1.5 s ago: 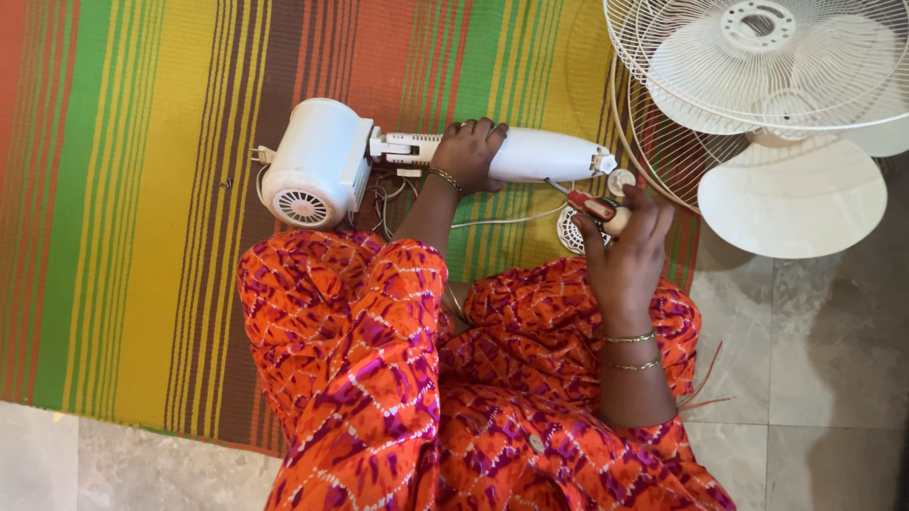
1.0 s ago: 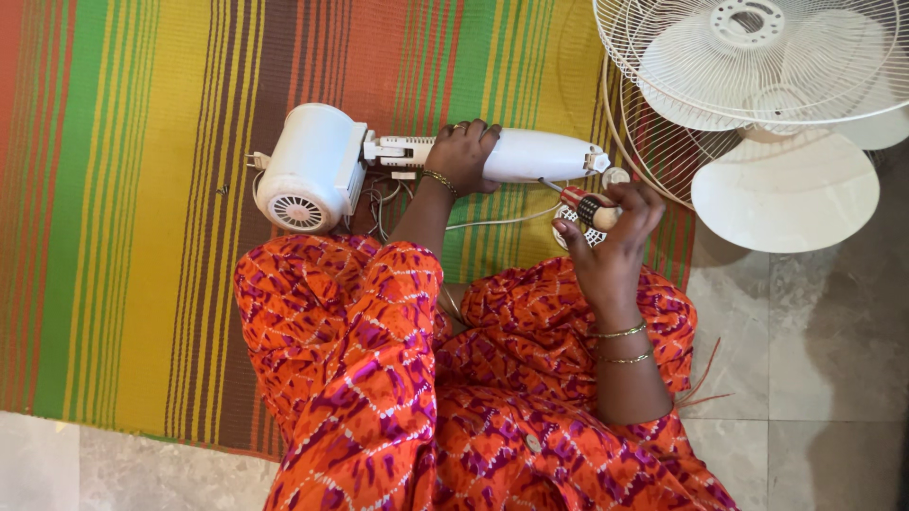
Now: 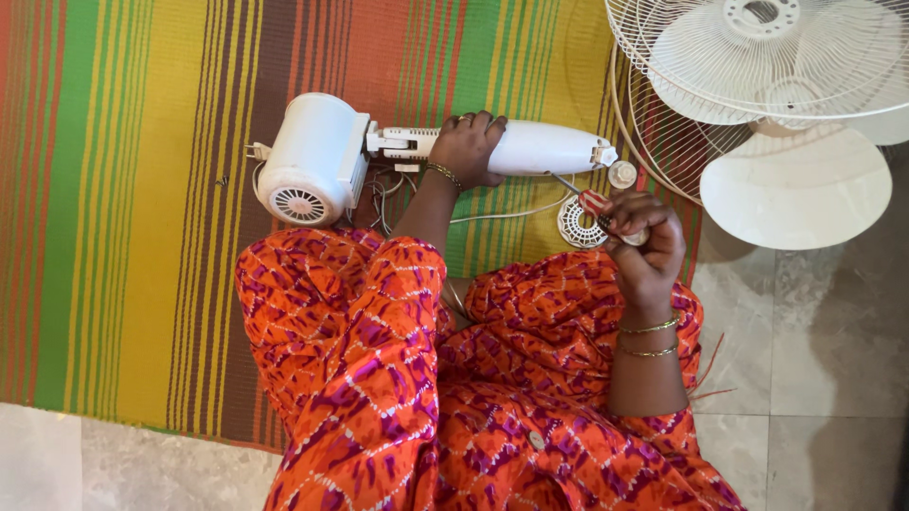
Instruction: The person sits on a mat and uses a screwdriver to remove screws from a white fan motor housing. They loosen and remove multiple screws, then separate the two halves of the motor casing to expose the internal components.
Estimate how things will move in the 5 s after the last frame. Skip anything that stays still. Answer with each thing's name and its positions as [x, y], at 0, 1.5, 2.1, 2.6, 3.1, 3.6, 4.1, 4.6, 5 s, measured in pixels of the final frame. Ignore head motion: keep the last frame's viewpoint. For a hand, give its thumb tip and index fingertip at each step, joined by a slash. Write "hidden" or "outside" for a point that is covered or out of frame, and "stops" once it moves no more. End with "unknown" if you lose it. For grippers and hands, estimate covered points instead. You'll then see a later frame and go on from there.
screwdriver with stars-and-stripes handle: [592, 203] [586, 193] [581, 193] [581, 188] [584, 183] [585, 185] [581, 193] stops
right hand: [611, 238]/[632, 231] [596, 217]/[629, 221] [585, 218]/[613, 225] [584, 203]/[606, 205] [596, 199]/[620, 172] [608, 209]/[626, 165] [591, 223]/[592, 192] [581, 206]/[608, 187] [586, 210]/[619, 180]

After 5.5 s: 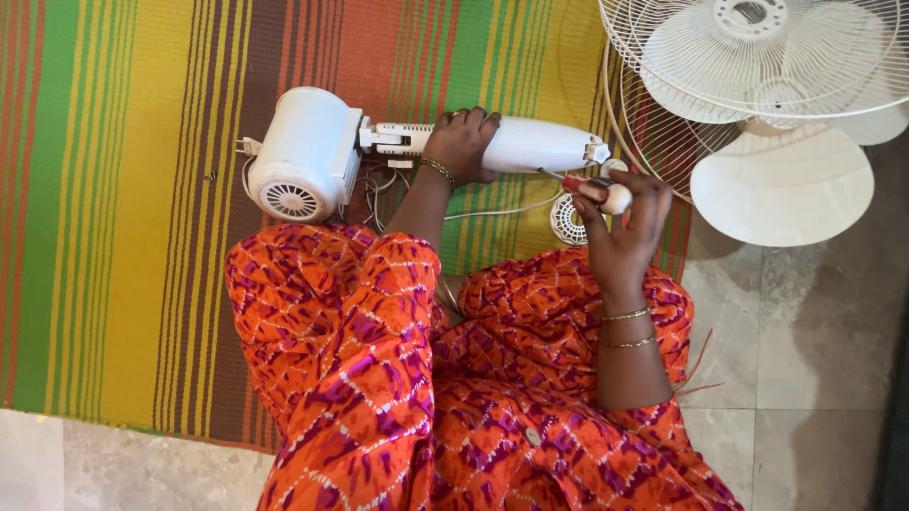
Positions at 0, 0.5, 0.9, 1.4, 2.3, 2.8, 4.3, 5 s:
screwdriver with stars-and-stripes handle: [579, 186] [579, 184] [604, 189] [628, 179] [612, 144] [597, 144] [589, 142] [621, 198]
left hand: [490, 181]/[494, 116] [492, 179]/[495, 116] [490, 180]/[493, 117] [490, 182]/[493, 116] [501, 182]/[496, 121] [532, 190]/[535, 190] [534, 182]/[534, 185] [521, 197]/[509, 163]
right hand: [579, 201]/[616, 176] [577, 198]/[614, 170] [611, 202]/[656, 178] [671, 197]/[717, 183] [666, 162]/[664, 164] [654, 160]/[654, 160] [645, 156]/[650, 159] [660, 208]/[699, 203]

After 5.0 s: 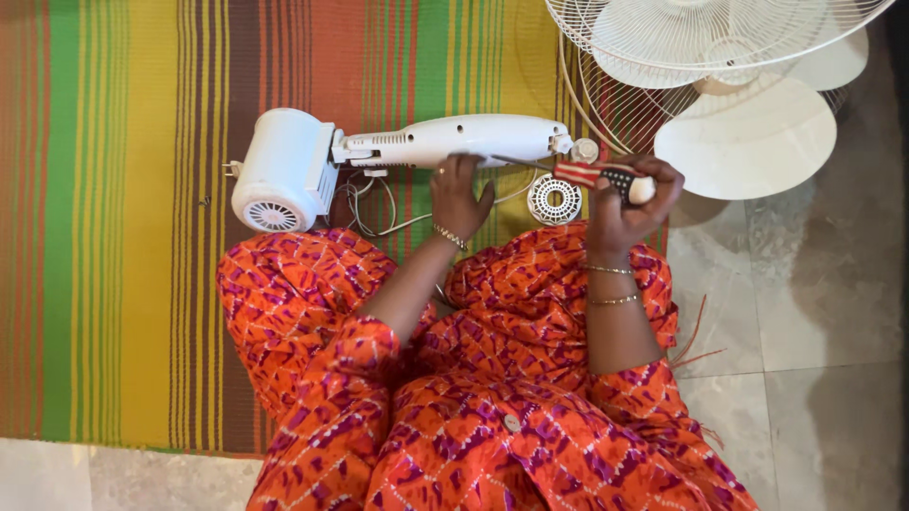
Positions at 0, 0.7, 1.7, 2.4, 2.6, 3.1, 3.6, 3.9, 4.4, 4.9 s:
white fan motor housing with stand body: [403, 146] [404, 141] [429, 130] [427, 140] [425, 142] [411, 139] [426, 134] [427, 130] stops
screwdriver with stars-and-stripes handle: [571, 172] [546, 190] [528, 217] hidden hidden hidden hidden hidden hidden hidden
left hand: [493, 189]/[476, 157] [482, 169]/[478, 110] [394, 138]/[399, 140] [349, 130]/[362, 130] [352, 146]/[359, 135] [359, 157]/[350, 108] [363, 139]/[364, 109] [356, 134]/[369, 119] [371, 127]/[378, 122] [400, 127]/[402, 134]
right hand: [610, 177]/[645, 166] [568, 169]/[589, 154] [555, 134]/[557, 138] [548, 130]/[528, 136] [552, 130]/[530, 131] [561, 141]/[533, 121] [581, 134]/[536, 118] [577, 131]/[535, 118] [542, 147]/[514, 143] [516, 156]/[515, 147]

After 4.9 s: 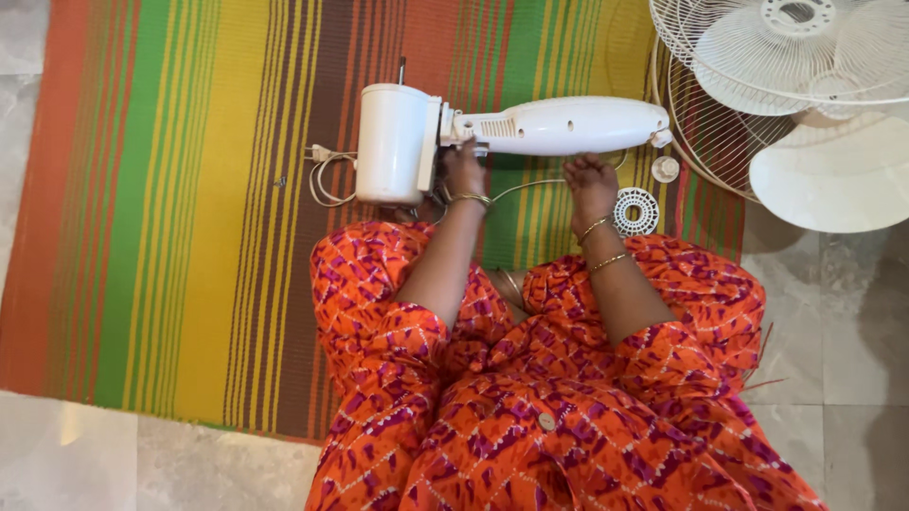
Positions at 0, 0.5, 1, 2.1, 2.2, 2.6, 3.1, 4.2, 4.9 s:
left hand: [471, 130]/[471, 137] [553, 182]/[556, 183] [530, 158]/[527, 160] [280, 192]/[279, 193] [285, 195]/[284, 192] [294, 204]/[290, 189] [285, 193]/[280, 187] stops
right hand: [585, 165]/[584, 155] [557, 184]/[555, 160] [549, 192]/[551, 191] [527, 206]/[534, 207] stops

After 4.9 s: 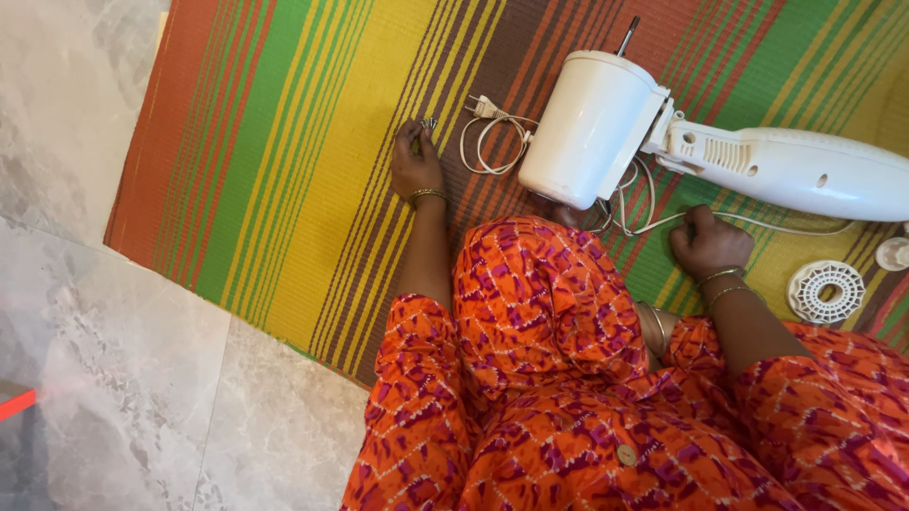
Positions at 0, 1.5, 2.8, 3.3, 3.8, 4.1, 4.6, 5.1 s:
white fan motor housing with stand body: [731, 156] [731, 156] [731, 156] [798, 142] [776, 132] [787, 121] [780, 156] [764, 133]
screwdriver with stars-and-stripes handle: hidden hidden hidden hidden [793, 269] [877, 240] outside outside
left hand: [425, 130]/[413, 122] [427, 138]/[417, 131] [415, 110]/[397, 97] [716, 160]/[740, 126] [672, 150]/[673, 122] [676, 143]/[673, 118] [752, 189]/[753, 165] [692, 138]/[677, 153]
right hand: [683, 223]/[690, 226] [683, 222]/[690, 226] [805, 214]/[813, 205] [776, 291]/[783, 283] [795, 285]/[814, 273] [857, 263]/[873, 253] outside outside

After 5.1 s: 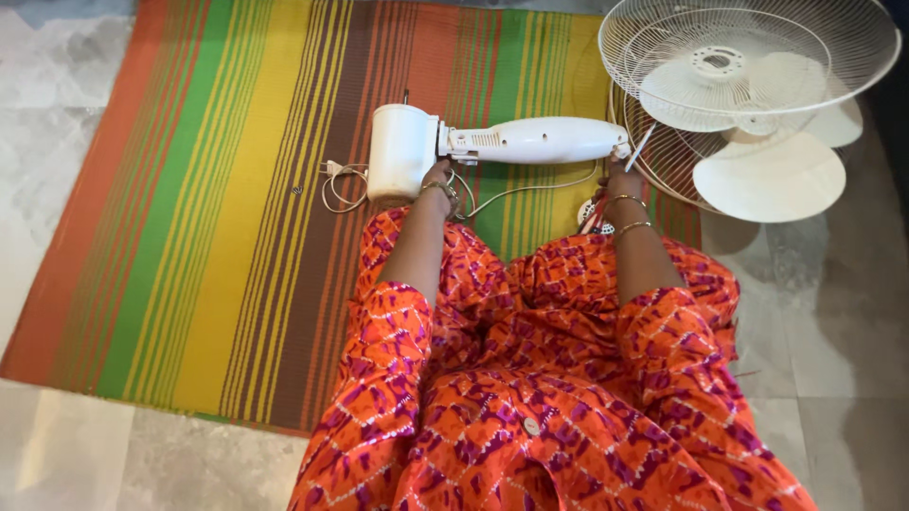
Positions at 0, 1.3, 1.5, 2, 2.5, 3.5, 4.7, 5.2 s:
white fan motor housing with stand body: [490, 143] [460, 127] [446, 113] [421, 107] [417, 104] [416, 92] [417, 108] [420, 126]
screwdriver with stars-and-stripes handle: [616, 182] [602, 173] [587, 173] [572, 168] [570, 165] [573, 152] [578, 170] [579, 178]
left hand: [449, 157]/[452, 173] [365, 130]/[389, 129] [341, 116]/[364, 108] [389, 106]/[393, 116] [432, 98]/[418, 101] [368, 77]/[386, 75] [392, 77]/[391, 92] [400, 99]/[395, 120]
right hand: [615, 150]/[612, 156] [596, 142]/[594, 137] [576, 143]/[579, 131] [559, 141]/[561, 132] [555, 138]/[555, 138] [558, 120]/[557, 125] [563, 139]/[564, 147] [562, 150]/[564, 157]

